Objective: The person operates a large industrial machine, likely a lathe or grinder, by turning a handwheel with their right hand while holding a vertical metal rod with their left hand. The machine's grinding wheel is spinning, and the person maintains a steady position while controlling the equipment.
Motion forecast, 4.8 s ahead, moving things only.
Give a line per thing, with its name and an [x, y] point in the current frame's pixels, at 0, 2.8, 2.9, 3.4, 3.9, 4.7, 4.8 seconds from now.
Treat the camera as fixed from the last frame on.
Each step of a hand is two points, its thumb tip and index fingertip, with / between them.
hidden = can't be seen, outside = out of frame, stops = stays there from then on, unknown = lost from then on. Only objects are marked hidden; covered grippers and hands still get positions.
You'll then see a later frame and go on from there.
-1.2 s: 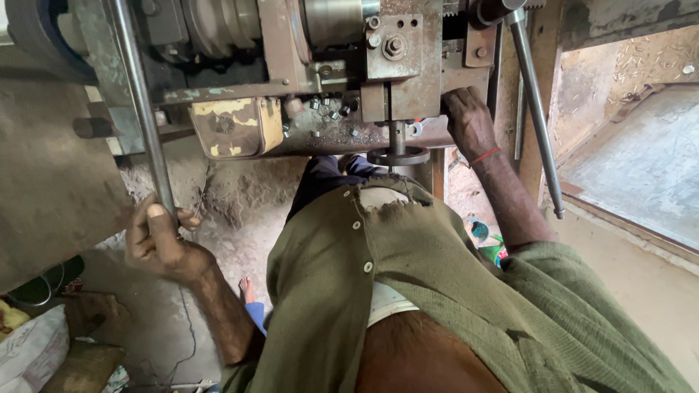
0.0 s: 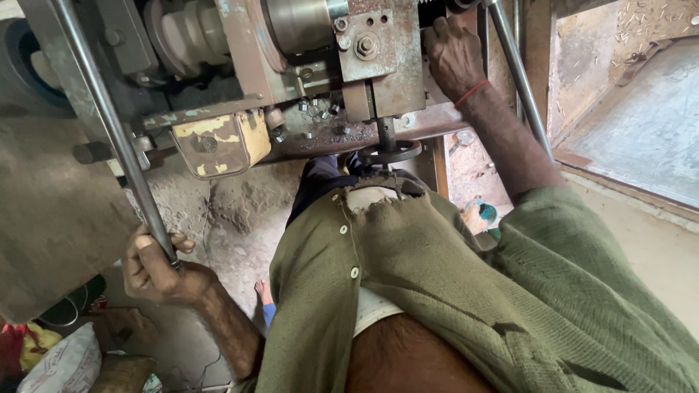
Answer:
long steel lever rod: [110, 120] [126, 120] [126, 117] [127, 126] [136, 136] stops
left hand: [141, 244]/[155, 226] [148, 240]/[162, 226] [150, 243]/[162, 227] stops
right hand: [443, 39]/[439, 40] outside [456, 8]/[450, 2] [433, 46]/[427, 37] [450, 43]/[445, 41] [446, 54]/[439, 48] [445, 53]/[440, 48]

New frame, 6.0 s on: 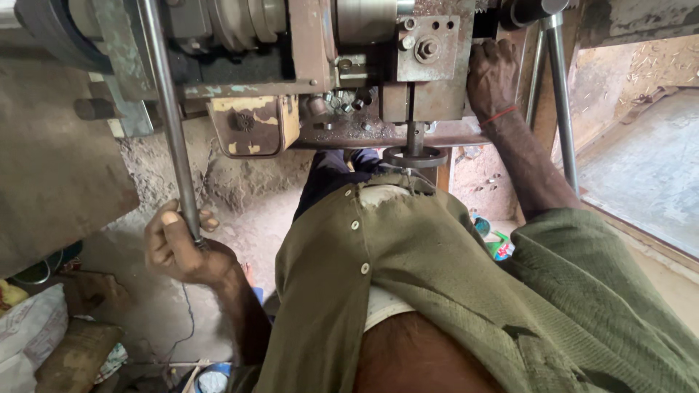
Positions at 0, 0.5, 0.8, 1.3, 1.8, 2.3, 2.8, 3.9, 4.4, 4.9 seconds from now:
long steel lever rod: [169, 107] [169, 98] [175, 100] [143, 87] [160, 97] [151, 105] [93, 93] [35, 41] [30, 45] [32, 46]
left hand: [170, 217]/[179, 202] [175, 217]/[181, 200] [178, 217]/[185, 203] [165, 218]/[174, 200] [171, 216]/[178, 198] [148, 222]/[158, 204] [14, 266]/[24, 229] outside outside outside
right hand: [485, 56]/[479, 55] [478, 61]/[473, 49] [475, 63]/[472, 51] [469, 98]/[468, 83] [462, 105]/[462, 95] [464, 112]/[463, 98] [420, 187]/[426, 173] [408, 177]/[402, 173] [411, 186]/[410, 196] [377, 169]/[383, 174]

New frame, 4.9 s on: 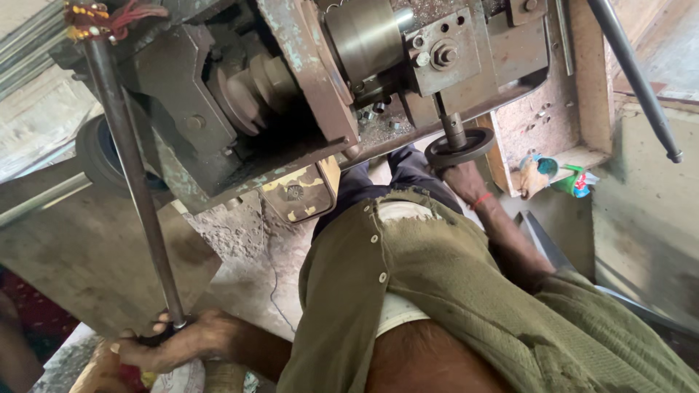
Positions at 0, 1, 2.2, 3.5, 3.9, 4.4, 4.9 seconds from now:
long steel lever rod: [134, 178] [135, 184] [131, 179] [152, 184] [131, 185] [132, 190] [135, 192]
left hand: [120, 353]/[126, 331] [121, 351]/[128, 332] [116, 347]/[131, 331] [183, 321]/[151, 340] [115, 362]/[105, 346] [110, 364]/[121, 345] [110, 362]/[125, 344]
right hand: [427, 165]/[434, 166] [511, 140]/[482, 166] [509, 125]/[487, 161] [435, 164]/[428, 157] [429, 174]/[430, 165] [454, 160]/[447, 166] [508, 137]/[484, 169]

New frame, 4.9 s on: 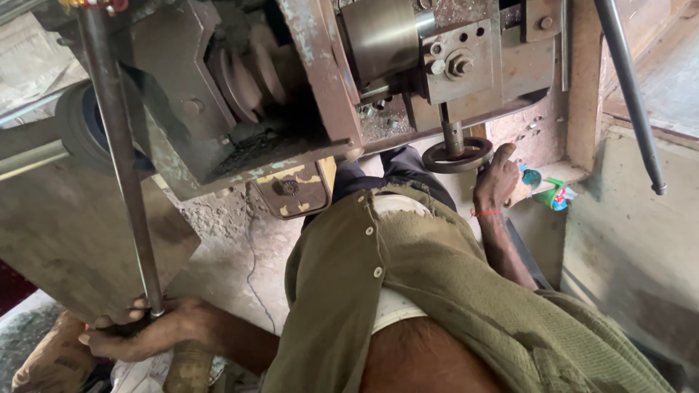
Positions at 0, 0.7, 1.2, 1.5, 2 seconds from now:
long steel lever rod: [123, 162] [125, 152] [124, 154] [135, 152] [122, 146]
left hand: [85, 339]/[102, 321] [89, 330]/[102, 310] [88, 332]/[102, 311] [124, 332]/[100, 319] [83, 330]/[105, 307]
right hand: [511, 144]/[482, 172] [492, 146]/[477, 176] [463, 173]/[458, 179] [453, 157]/[449, 148] [433, 158]/[436, 143]

